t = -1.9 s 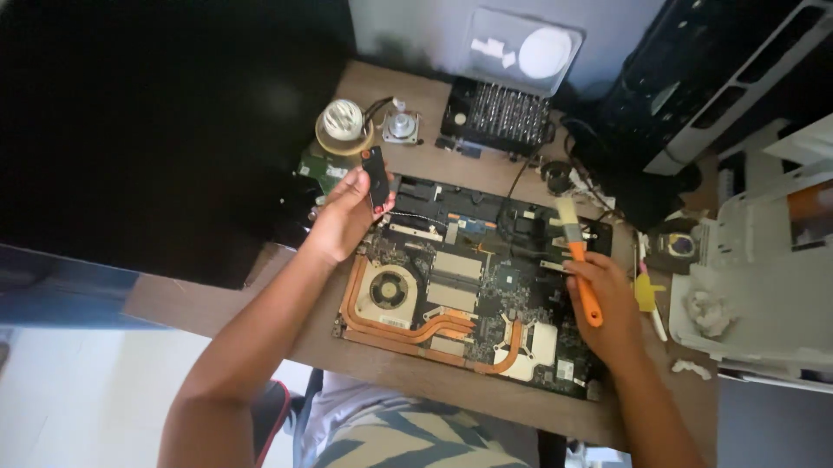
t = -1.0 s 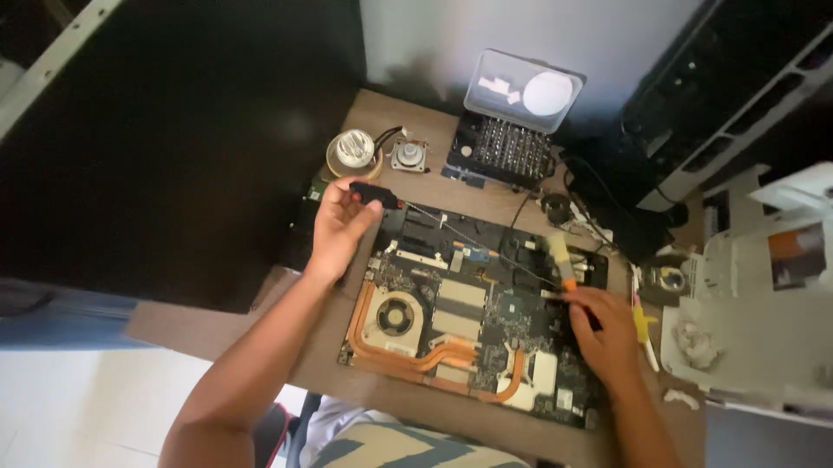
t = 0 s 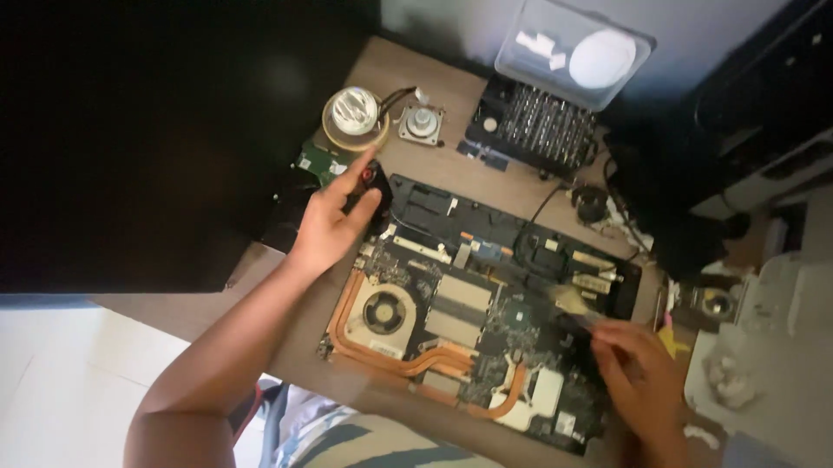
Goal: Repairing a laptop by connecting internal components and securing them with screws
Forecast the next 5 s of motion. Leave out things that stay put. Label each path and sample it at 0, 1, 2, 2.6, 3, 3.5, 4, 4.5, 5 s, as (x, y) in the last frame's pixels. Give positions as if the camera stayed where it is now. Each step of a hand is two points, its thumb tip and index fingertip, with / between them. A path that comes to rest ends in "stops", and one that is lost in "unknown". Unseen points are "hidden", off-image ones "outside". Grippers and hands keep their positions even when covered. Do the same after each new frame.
small black laptop speaker module: (376, 186) (402, 180) (395, 192) (399, 192) (403, 191) (399, 189) stops
orange-handled paintbrush: (592, 317) (497, 332) stops
left hand: (375, 196)/(369, 150) (393, 191)/(396, 159) (390, 205)/(392, 173) (395, 204)/(395, 177) (394, 203)/(403, 169) (395, 204)/(396, 167) (397, 202)/(397, 175) (396, 203)/(395, 175) (393, 195)/(398, 171)
right hand: (597, 344)/(591, 337) (411, 189)/(418, 172) (401, 186)/(404, 165) (400, 189)/(399, 163) (406, 190)/(407, 165) (407, 192)/(408, 168) (402, 192)/(407, 172) (404, 199)/(406, 181) (402, 194)/(410, 179)

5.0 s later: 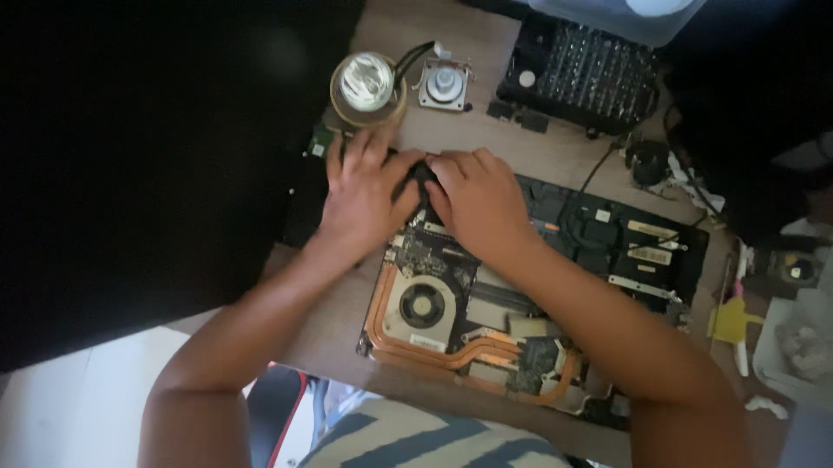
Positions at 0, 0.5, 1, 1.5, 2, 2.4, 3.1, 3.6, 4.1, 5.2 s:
small black laptop speaker module: (418, 178) (432, 187) (430, 187) (425, 187) (433, 187) (429, 186) (440, 193) (437, 189) (435, 188) (428, 185)
left hand: (416, 185)/(418, 157) (422, 152)/(420, 158) (423, 154)/(421, 158) (420, 158)/(418, 162) (421, 160)/(416, 160) (423, 159)/(420, 161) (421, 164)/(423, 170) (421, 166)/(422, 167) (419, 159)/(419, 163) (400, 132)/(404, 143)

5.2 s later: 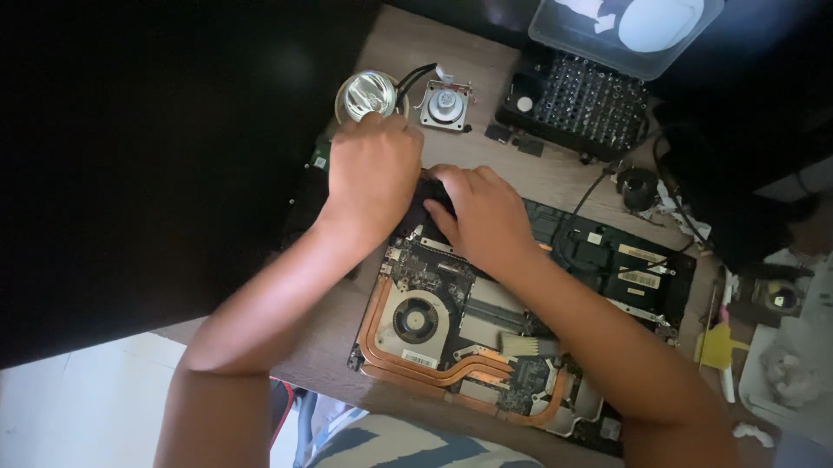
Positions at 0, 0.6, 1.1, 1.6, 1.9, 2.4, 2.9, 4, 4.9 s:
left hand: (400, 142)/(404, 152) (413, 164)/(413, 173) (411, 157)/(408, 165) (420, 163)/(417, 172) (421, 167)/(417, 175) (413, 159)/(400, 160) (411, 159)/(403, 165) (413, 161)/(404, 175) (421, 169)/(411, 172)

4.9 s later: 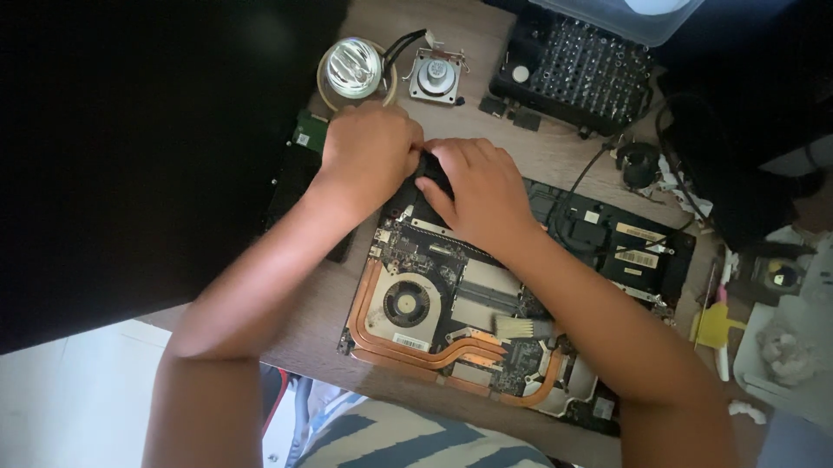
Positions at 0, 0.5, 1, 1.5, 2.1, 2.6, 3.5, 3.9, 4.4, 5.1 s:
right hand: (419, 179)/(428, 144) (420, 180)/(433, 149) (420, 182)/(422, 152) (421, 178)/(426, 161) (420, 181)/(429, 149) stops

